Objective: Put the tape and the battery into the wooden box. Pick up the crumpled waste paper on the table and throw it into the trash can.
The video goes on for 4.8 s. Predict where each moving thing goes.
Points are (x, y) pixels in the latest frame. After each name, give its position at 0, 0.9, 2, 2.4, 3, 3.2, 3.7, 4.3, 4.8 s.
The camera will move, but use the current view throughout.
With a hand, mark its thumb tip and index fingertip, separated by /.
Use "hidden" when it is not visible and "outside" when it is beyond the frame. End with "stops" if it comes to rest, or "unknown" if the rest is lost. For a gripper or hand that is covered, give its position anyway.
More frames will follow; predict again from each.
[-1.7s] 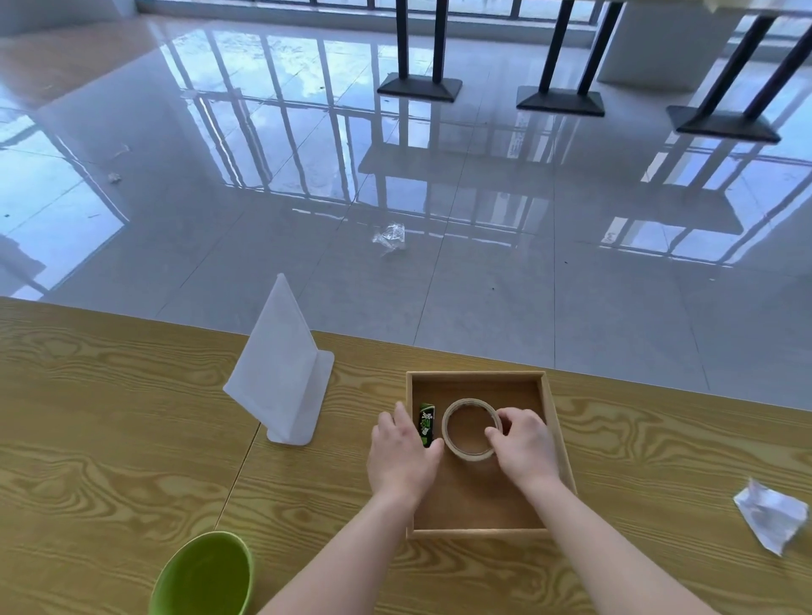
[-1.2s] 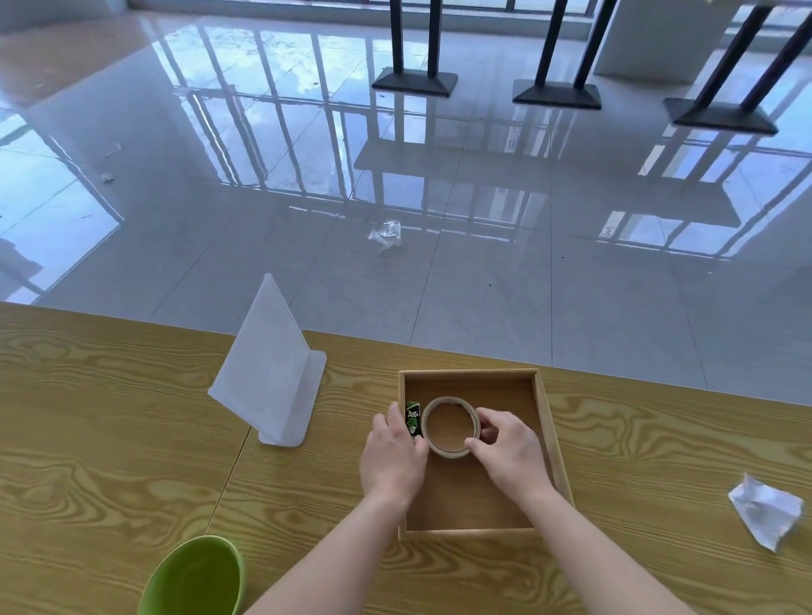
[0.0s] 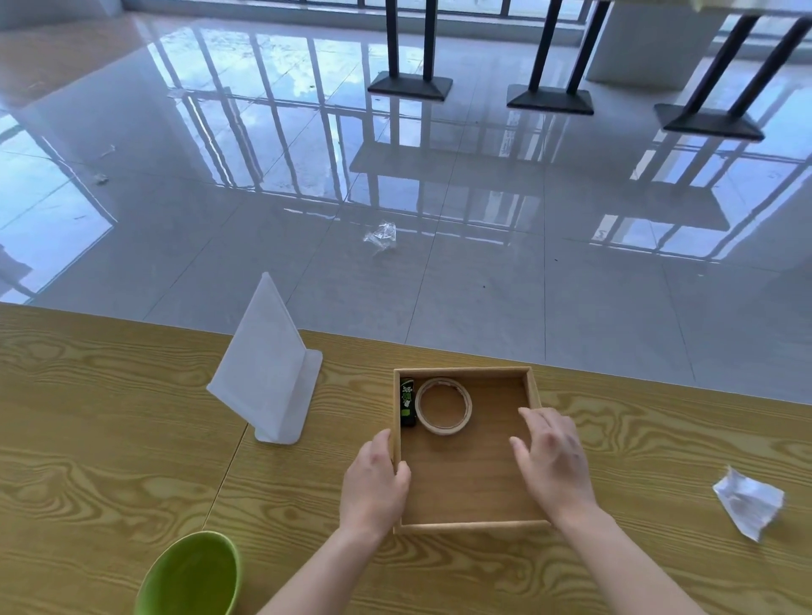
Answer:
wooden box: (471, 449) (394, 421) (382, 424) (382, 424) (379, 426) stops
left hand: (399, 455)/(384, 423) (317, 430)/(321, 417) (298, 434)/(307, 430) (297, 434)/(306, 431) (316, 441)/(309, 416) (330, 452)/(323, 415) (381, 475)/(362, 409) (467, 520)/(444, 437) outside/(586, 509)
right hand: (515, 446)/(523, 416) (460, 423)/(465, 403) (449, 431)/(455, 409) (449, 431)/(456, 409) (446, 436)/(465, 414) (446, 445)/(461, 417) (434, 467)/(454, 415) (509, 521)/(533, 451) outside/(690, 573)

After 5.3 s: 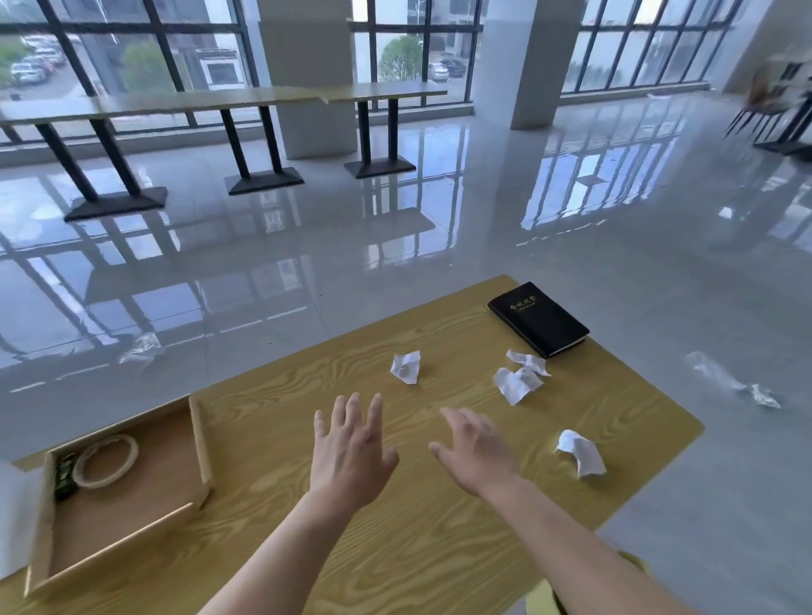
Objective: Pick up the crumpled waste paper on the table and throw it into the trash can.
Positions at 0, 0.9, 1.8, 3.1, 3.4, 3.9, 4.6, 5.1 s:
crumpled white paper: (406, 368) (406, 368) (420, 391) (690, 580) (683, 607) outside hidden hidden
curled white paper: (581, 453) (581, 453) (551, 436) (737, 562) (723, 600) outside (620, 600) (620, 600)
left hand: (394, 441)/(374, 387) (485, 403)/(468, 362) (409, 373)/(414, 379) (692, 549)/(691, 555) (685, 575)/(683, 579) (602, 596)/(605, 605) (595, 599)/(595, 592) (618, 602)/(614, 584)
right hand: (430, 439)/(442, 406) (565, 432)/(568, 405) (567, 444)/(545, 422) (749, 581)/(730, 541) outside/(717, 585) outside/(645, 608) (628, 614)/(627, 594) outside/(656, 593)

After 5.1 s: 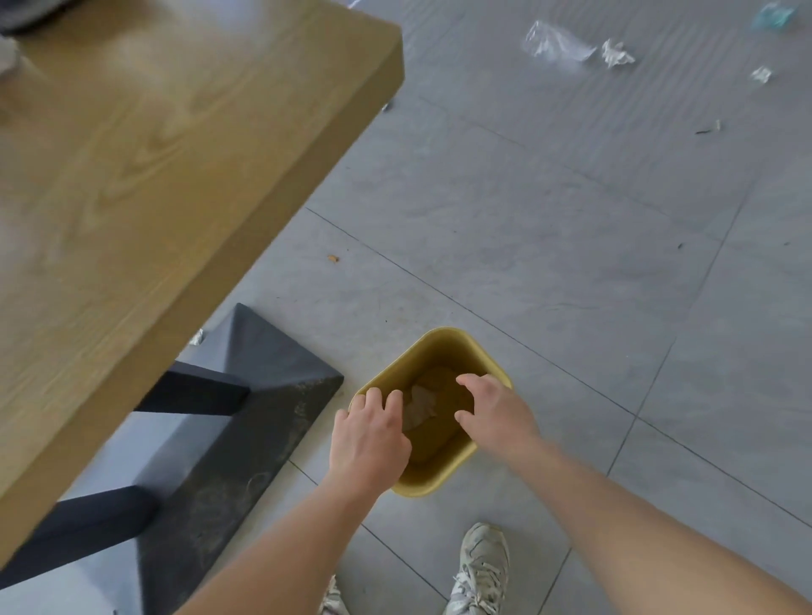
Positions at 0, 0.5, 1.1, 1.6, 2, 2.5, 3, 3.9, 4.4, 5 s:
large crumpled white paper: (6, 53) (6, 53) (6, 53) (6, 53) (6, 53) (6, 53) (7, 192) outside outside (383, 293)
narrow crumpled paper strip: outside outside outside outside outside outside outside outside outside (506, 153)
left hand: (396, 421)/(396, 396) (407, 458)/(399, 399) outside outside outside outside outside outside outside (267, 272)/(282, 303)
right hand: (458, 407)/(460, 373) (475, 416)/(481, 352) (135, 262)/(175, 89) outside outside outside outside outside outside (604, 141)/(581, 178)

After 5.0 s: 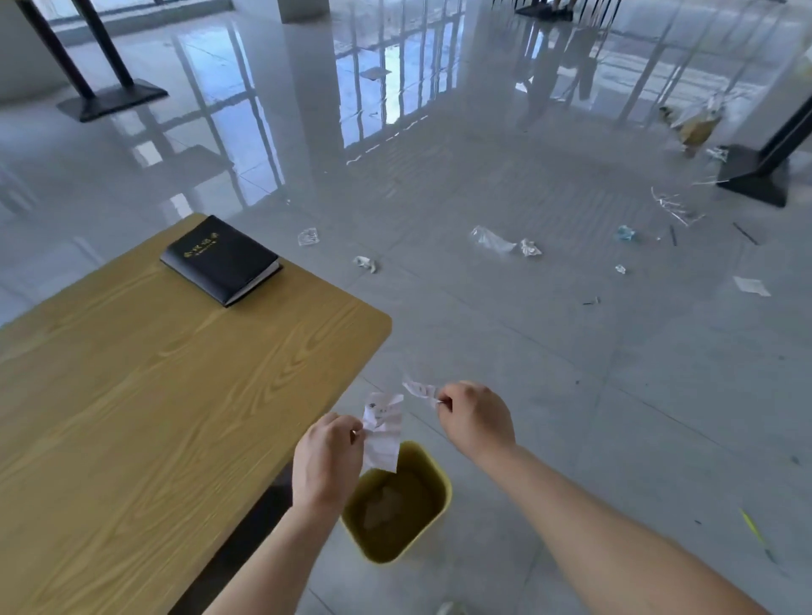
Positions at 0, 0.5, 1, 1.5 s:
large crumpled white paper: (382, 431) (383, 498) (381, 520) (386, 526)
narrow crumpled paper strip: (422, 391) (421, 468) (407, 488) (404, 495)
left hand: (357, 430)/(360, 439) (371, 491)/(373, 495) (366, 511)/(370, 515) (381, 518)/(381, 511)
right hand: (444, 396)/(442, 401) (438, 467)/(438, 475) (426, 488)/(424, 495) (418, 494)/(416, 494)

